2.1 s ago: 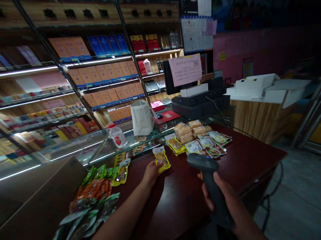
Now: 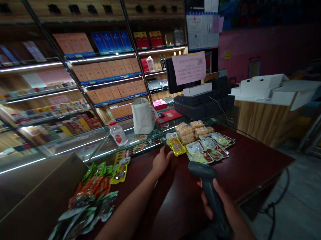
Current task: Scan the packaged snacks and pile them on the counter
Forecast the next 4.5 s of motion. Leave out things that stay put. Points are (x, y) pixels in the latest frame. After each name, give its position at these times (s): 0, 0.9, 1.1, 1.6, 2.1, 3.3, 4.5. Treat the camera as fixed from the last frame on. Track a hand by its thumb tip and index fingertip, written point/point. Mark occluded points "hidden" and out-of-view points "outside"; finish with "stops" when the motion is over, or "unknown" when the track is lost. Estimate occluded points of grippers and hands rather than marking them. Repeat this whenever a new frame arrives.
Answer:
dark gray handheld barcode scanner: (210, 189) (202, 190) (198, 188) (192, 190) (193, 192) (196, 188) (226, 180)
yellow snack packet: (120, 171) (151, 175) (152, 179) (152, 184) (156, 180) (157, 175) (163, 162)
left hand: (171, 152)/(166, 148) (145, 180)/(144, 172) (150, 183)/(147, 180) (154, 189)/(151, 189) (158, 186)/(156, 188) (160, 186)/(156, 190) (166, 169)/(163, 171)
right hand: (212, 179)/(200, 186) (196, 181)/(191, 181) (199, 176)/(189, 182) (194, 179)/(185, 187) (194, 179)/(184, 187) (197, 180)/(185, 184) (228, 170)/(213, 173)

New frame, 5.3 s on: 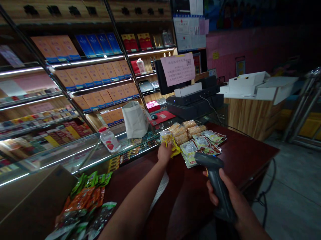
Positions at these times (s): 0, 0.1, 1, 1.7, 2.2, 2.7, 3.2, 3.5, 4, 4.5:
dark gray handheld barcode scanner: (217, 180) (217, 180) (210, 183) (208, 183) (204, 186) (204, 188) (205, 188) (204, 188) (204, 190) (203, 196)
clear green-edged packet of dark snack: (102, 217) (102, 217) (102, 217) (102, 217) (102, 217) (102, 217) (105, 216) (125, 206) (142, 208) (154, 182)
left hand: (170, 143)/(169, 146) (171, 144)/(169, 146) (175, 144)/(165, 141) (171, 149)/(161, 145) (148, 197)/(144, 183) (129, 225)/(124, 207) (129, 217)/(120, 203) (130, 218)/(127, 201) (142, 212)/(140, 195) (157, 185)/(156, 184)
right hand: (217, 169)/(205, 174) (217, 168)/(204, 174) (204, 177)/(199, 175) (202, 178)/(196, 175) (203, 179)/(199, 189) (203, 178)/(196, 190) (204, 179)/(196, 190) (204, 180)/(197, 191) (203, 179)/(193, 187) (203, 182)/(194, 191)

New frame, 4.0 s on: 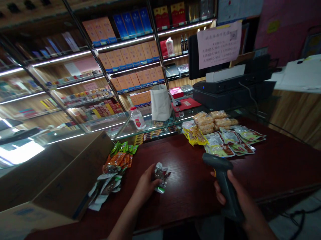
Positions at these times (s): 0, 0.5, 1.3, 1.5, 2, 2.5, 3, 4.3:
dark gray handheld barcode scanner: (224, 181) (223, 185) (208, 188) (209, 185) (207, 184) (212, 185) (209, 187) (209, 188)
clear green-edged packet of dark snack: (161, 177) (174, 159) (170, 159) (173, 162) (175, 166) (178, 160) stops
left hand: (160, 180)/(159, 167) (176, 163)/(174, 162) (170, 161)/(169, 165) (172, 165)/(168, 166) (174, 164)/(176, 159) (173, 163)/(172, 161) (172, 163)/(168, 163) (171, 164)/(169, 165)
right hand: (226, 170)/(212, 175) (226, 173)/(213, 178) (208, 182)/(201, 185) (209, 178)/(202, 182) (203, 178)/(201, 184) (208, 178)/(204, 181) (206, 181)/(202, 184) (206, 185)/(205, 198)

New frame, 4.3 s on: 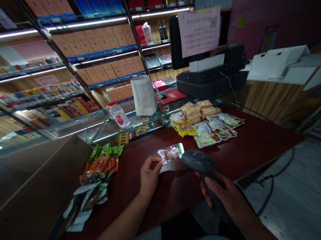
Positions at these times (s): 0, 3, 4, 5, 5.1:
dark gray handheld barcode scanner: (207, 178) (200, 157) (182, 160) (187, 152) (187, 152)
clear green-edged packet of dark snack: (171, 154) (186, 143) stops
clear green-edged packet of dark snack: hidden (138, 159) (167, 173) (165, 155) (163, 153)
left hand: (163, 161)/(162, 162) (135, 160)/(133, 148) (170, 167)/(172, 159) (164, 160)/(163, 164) (162, 158)/(161, 163)
right hand: (204, 176)/(203, 189) (197, 159)/(195, 166) (174, 163)/(176, 157) (179, 157)/(181, 149) (179, 157)/(181, 150)

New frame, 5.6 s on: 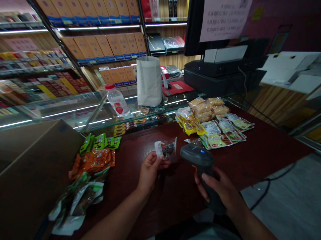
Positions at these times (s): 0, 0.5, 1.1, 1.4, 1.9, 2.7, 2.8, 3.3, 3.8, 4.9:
dark gray handheld barcode scanner: (205, 173) (209, 181) (251, 173) (252, 180) (236, 173) (237, 175) (236, 177) (235, 173) (236, 167) (231, 192)
clear green-edged packet of dark snack: (167, 149) (168, 149) (184, 145) (197, 141) (199, 145) stops
clear green-edged packet of dark snack: hidden hidden hidden hidden hidden (50, 226) (95, 218) (292, 234) (274, 221) (208, 164)
left hand: (165, 155)/(162, 157) (166, 156)/(165, 158) (184, 150)/(178, 152) (193, 145)/(193, 142) (147, 167)/(145, 162) (34, 217)/(31, 217) (71, 206)/(71, 206) (207, 211)/(206, 203) (207, 190)/(194, 175) (177, 165)/(172, 162)
right hand: (200, 173)/(195, 173) (208, 178)/(198, 176) (253, 163)/(235, 162) (254, 169)/(236, 168) (238, 171)/(226, 168) (238, 172)/(224, 169) (234, 176)/(223, 169) (229, 172)/(218, 161) (226, 171)/(221, 160) (228, 196)/(223, 198)

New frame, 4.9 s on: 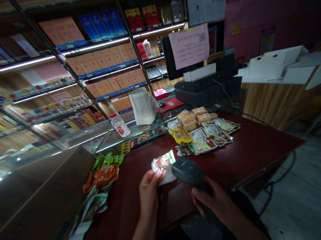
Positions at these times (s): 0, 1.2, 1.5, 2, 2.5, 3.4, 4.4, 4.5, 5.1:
dark gray handheld barcode scanner: (197, 187) (235, 175) (233, 177) (224, 176) (220, 180) (208, 183) (207, 176) (208, 176) (216, 181)
clear green-edged packet of dark snack: (164, 161) (193, 161) (189, 167) stops
clear green-edged packet of dark snack: hidden hidden hidden hidden (85, 216) (173, 185) (207, 207) (200, 202) (166, 177)
left hand: (161, 170)/(160, 169) (183, 168)/(182, 164) (181, 170)/(172, 161) (95, 201)/(87, 196) (78, 222)/(78, 226) (172, 192)/(168, 202) (194, 191)/(193, 197) (187, 187)/(185, 196) (163, 178)/(161, 172)
right hand: (190, 189)/(193, 193) (230, 169)/(223, 168) (229, 173)/(221, 172) (222, 177)/(217, 181) (215, 176)/(212, 179) (204, 182)/(200, 186) (200, 180)/(198, 178) (203, 178)/(200, 175) (210, 176)/(207, 176)

